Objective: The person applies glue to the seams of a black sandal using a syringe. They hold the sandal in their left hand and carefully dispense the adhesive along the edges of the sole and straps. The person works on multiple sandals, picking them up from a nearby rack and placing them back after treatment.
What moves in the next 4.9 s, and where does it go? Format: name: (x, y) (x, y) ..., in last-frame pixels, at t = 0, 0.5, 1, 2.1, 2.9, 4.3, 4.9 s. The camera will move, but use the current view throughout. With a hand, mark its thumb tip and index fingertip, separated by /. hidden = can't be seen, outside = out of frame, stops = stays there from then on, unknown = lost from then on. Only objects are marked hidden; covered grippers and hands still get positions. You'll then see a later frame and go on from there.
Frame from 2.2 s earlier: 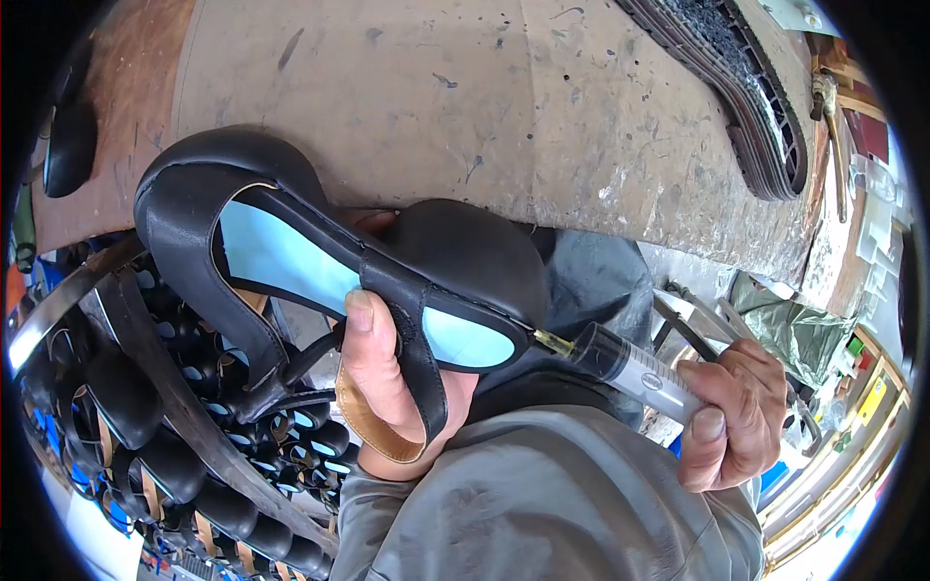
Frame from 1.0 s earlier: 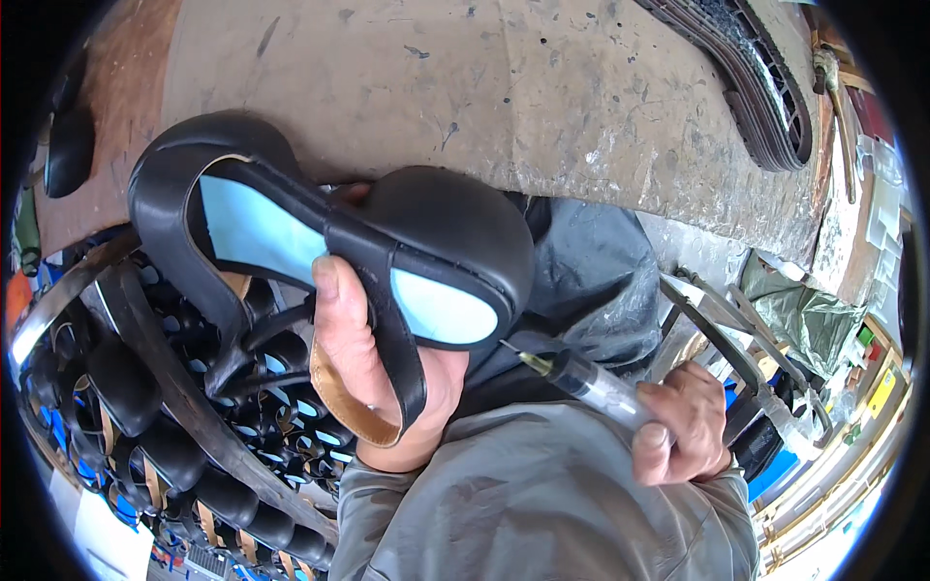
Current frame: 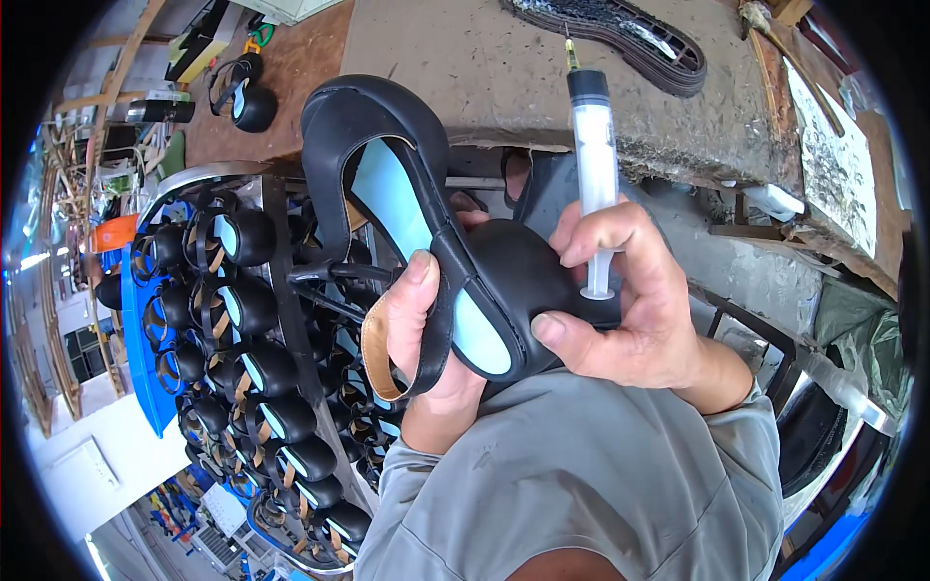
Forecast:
black sandal with light blue insole: (436, 244) (381, 268) (473, 250) (472, 195) (472, 199) (475, 208) (465, 205)
clear plastic glue syringe: (596, 171) (618, 109) (530, 41) (514, 106) (484, 108) (531, 133) (535, 148)
left hand: (401, 269)/(468, 231) (499, 316)/(423, 190) (447, 312)/(454, 256) (453, 225)/(456, 199) (457, 230)/(460, 206) (475, 244)/(474, 231) (486, 246)/(483, 220)
right hand: (548, 326)/(573, 256) (524, 265)/(582, 156) (523, 198)/(529, 105) (529, 105)/(528, 86) (507, 91)/(503, 76) (560, 129)/(556, 104) (561, 140)/(560, 121)

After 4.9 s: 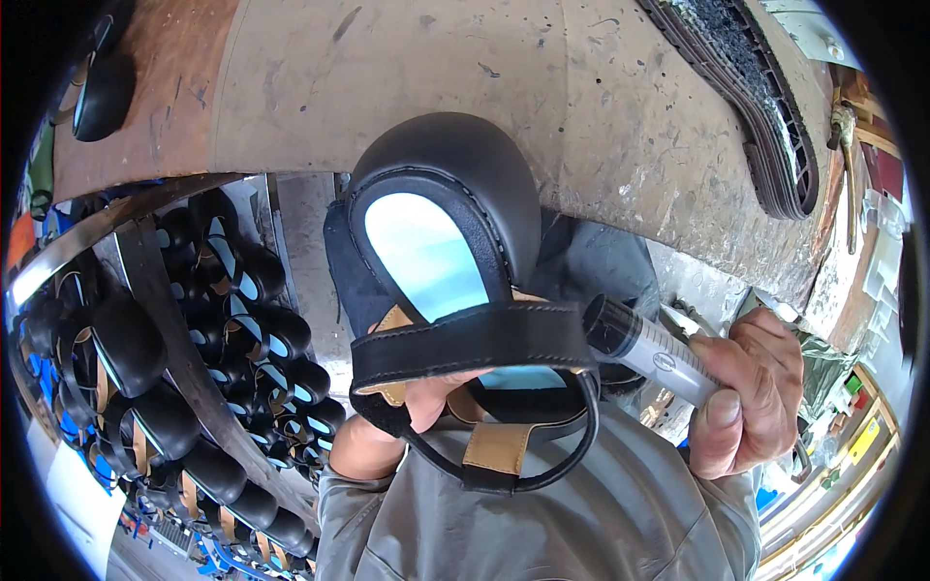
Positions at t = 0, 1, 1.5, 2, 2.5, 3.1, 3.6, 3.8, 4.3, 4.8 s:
black sandal with light blue insole: (458, 290) (436, 300) (450, 302) (456, 301) (459, 304) (456, 305) (488, 315) (487, 318) (509, 325) (508, 315)
clear plastic glue syringe: (654, 353) (614, 395) (632, 400) (649, 403) (661, 411) (673, 419) (685, 440) (687, 442) (701, 452) (704, 444)
left hand: (494, 371)/(488, 323) (458, 358)/(484, 302) (455, 351)/(482, 299) (452, 342)/(479, 290) (453, 343)/(483, 291) (455, 341)/(484, 291) (454, 349)/(487, 287) (443, 343)/(485, 284) (437, 340)/(481, 277) (431, 304)/(484, 253)
right hand: (707, 396)/(710, 338) (667, 434)/(672, 384) (684, 438)/(690, 390) (702, 439)/(706, 393) (706, 443)/(712, 400) (713, 446)/(719, 408) (721, 463)/(724, 431) (721, 466)/(724, 436) (727, 475)/(731, 444) (725, 472)/(734, 444)

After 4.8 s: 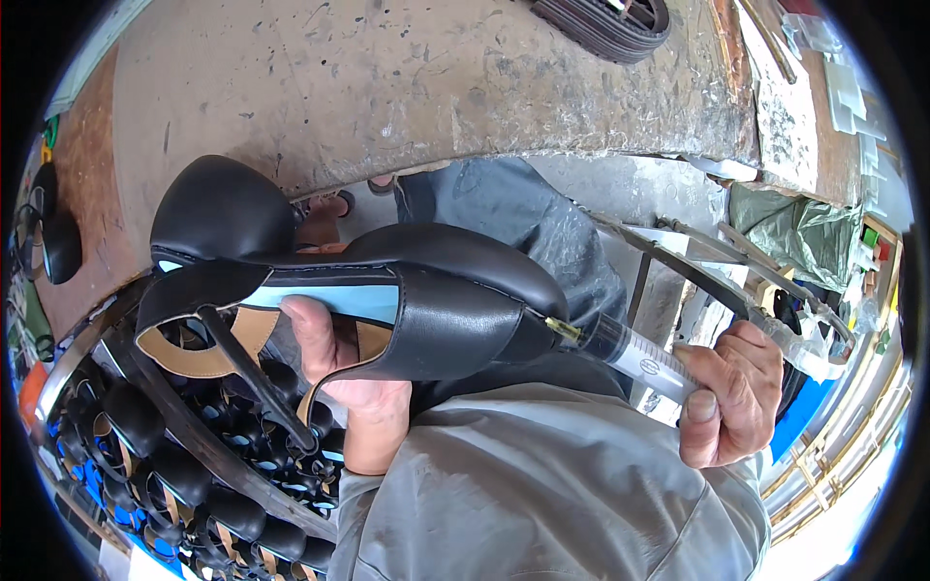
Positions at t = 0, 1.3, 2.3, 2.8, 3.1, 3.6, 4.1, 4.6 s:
black sandal with light blue insole: (356, 295) (408, 428) (261, 476) (397, 441) (368, 338) (308, 273) (304, 273) (314, 277)
clear plastic glue syringe: (644, 360) (762, 229) (307, 312) (328, 289) outside (722, 35) (411, 112) (407, 123)
left hand: (279, 310)/(311, 252) (432, 452)/(401, 437) (287, 527)/(249, 483) (386, 474)/(371, 414) (366, 385)/(362, 380) (282, 323)/(262, 311) (265, 318)/(249, 309) (270, 326)/(252, 313)
right hand: (691, 388)/(691, 348) (720, 323)/(744, 268) (464, 446)/(425, 303) (477, 420)/(402, 320) (585, 18)/outside (765, 57)/(728, 2) (442, 111)/(428, 74) (437, 86)/(467, 74)

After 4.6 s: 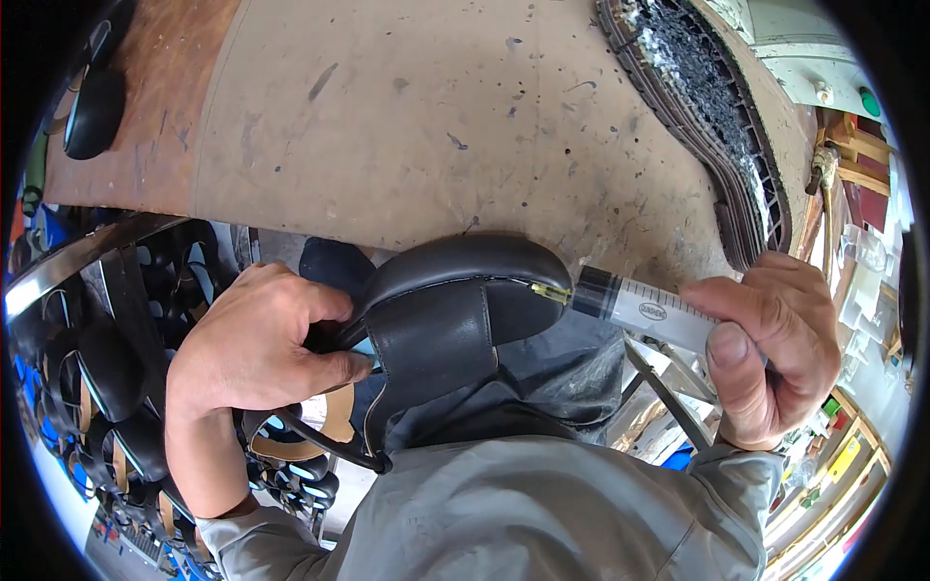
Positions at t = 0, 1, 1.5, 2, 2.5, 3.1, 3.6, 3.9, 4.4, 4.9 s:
black sandal with light blue insole: (421, 334) (446, 341) (457, 345) (462, 345) (459, 345) (462, 341) (469, 340) (478, 345) (490, 351) (493, 355)
clear plastic glue syringe: (651, 311) (666, 335) (668, 345) (676, 349) (676, 358) (672, 367) (669, 378) (678, 377) (662, 406) (657, 420)
left hand: (353, 365)/(328, 338) (388, 385)/(393, 356) (424, 397)/(426, 376) (445, 405)/(451, 389) (447, 408)/(459, 371) (456, 412)/(469, 372) (477, 408)/(494, 365) (504, 390)/(526, 350) (532, 386)/(555, 350) (532, 395)/(556, 360)
right hand: (714, 341)/(701, 298) (723, 365)/(717, 341) (725, 374)/(716, 351) (726, 370)/(725, 351) (722, 384)/(724, 363) (714, 392)/(717, 372) (714, 399)/(713, 376) (730, 386)/(717, 371) (705, 424)/(702, 404) (692, 436)/(693, 415)

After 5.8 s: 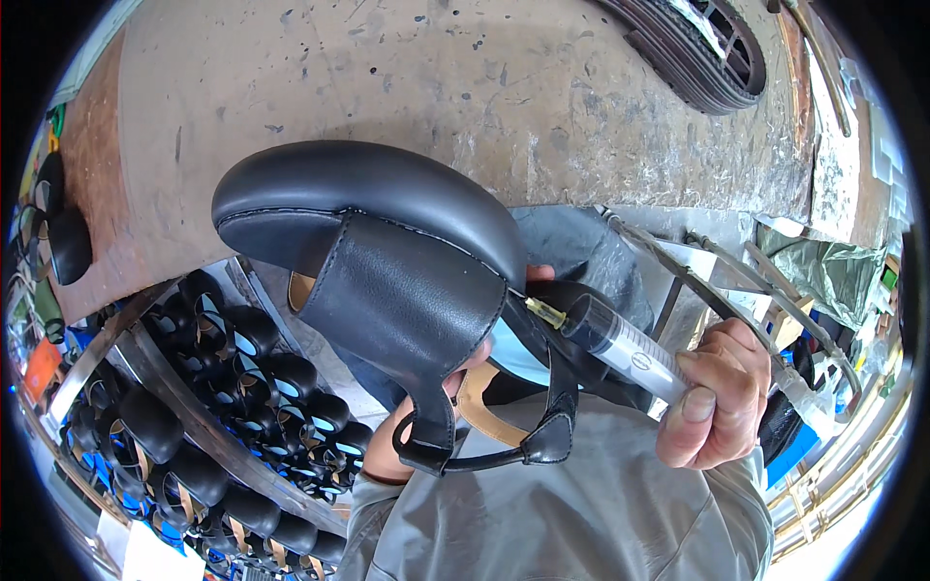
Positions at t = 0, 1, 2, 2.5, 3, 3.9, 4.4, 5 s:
black sandal with light blue insole: (424, 298) (425, 303) (427, 309) (478, 457) (448, 443) (260, 549) (255, 578) (246, 547)
clear plastic glue syringe: (632, 353) (641, 378) (669, 390) (746, 382) (719, 357) (614, 133) (483, 155) (528, 137)
left hand: (481, 346)/(489, 236) (462, 345)/(509, 296) (460, 356)/(506, 303) (494, 514)/(536, 439) (469, 487)/(487, 400) (354, 557)/(279, 524) outside/(248, 572) (248, 557)/(246, 547)
right hand: (686, 386)/(694, 355) (693, 404)/(698, 379) (730, 411)/(734, 372) (604, 507)/(627, 492) (584, 447)/(607, 433) (581, 188)/(570, 160) (421, 232)/(441, 11) (484, 215)/(527, 15)

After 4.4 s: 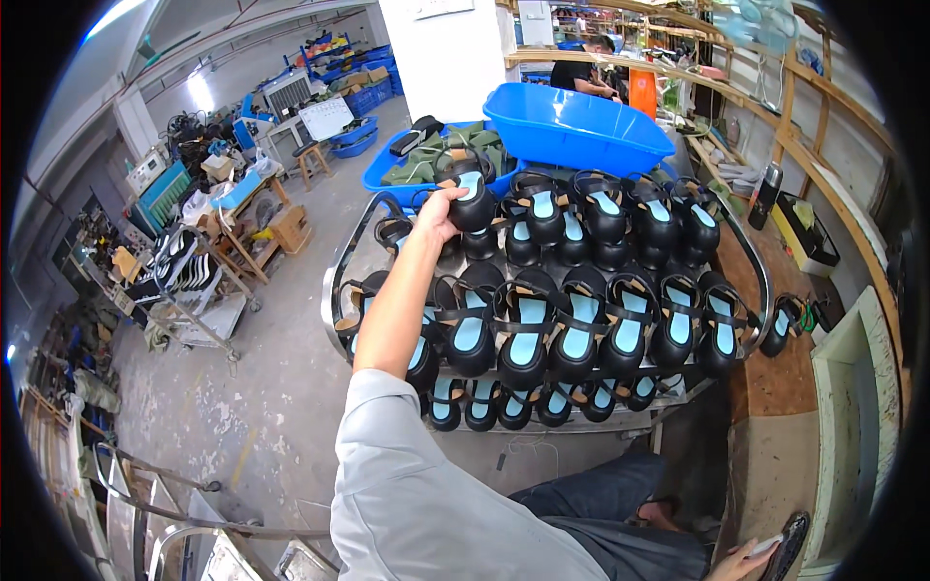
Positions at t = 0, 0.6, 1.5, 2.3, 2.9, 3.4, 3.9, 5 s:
black sandal with light blue insole: (468, 192) (479, 209) hidden hidden hidden hidden hidden hidden
clear plastic glue syringe: (761, 548) (757, 556) (756, 569) outside (763, 571) (760, 550) (756, 549) (728, 560)
black sandal with light blue insole: hidden hidden hidden hidden (780, 494) (768, 507) (766, 513) (748, 480)
right hand: (758, 539)/(781, 538) (752, 550)/(774, 551) (746, 575)/(758, 578) (744, 580)/(755, 580) (751, 567)/(759, 565) (737, 539)/(751, 547) (729, 545)/(745, 551) (727, 570)/(736, 562)

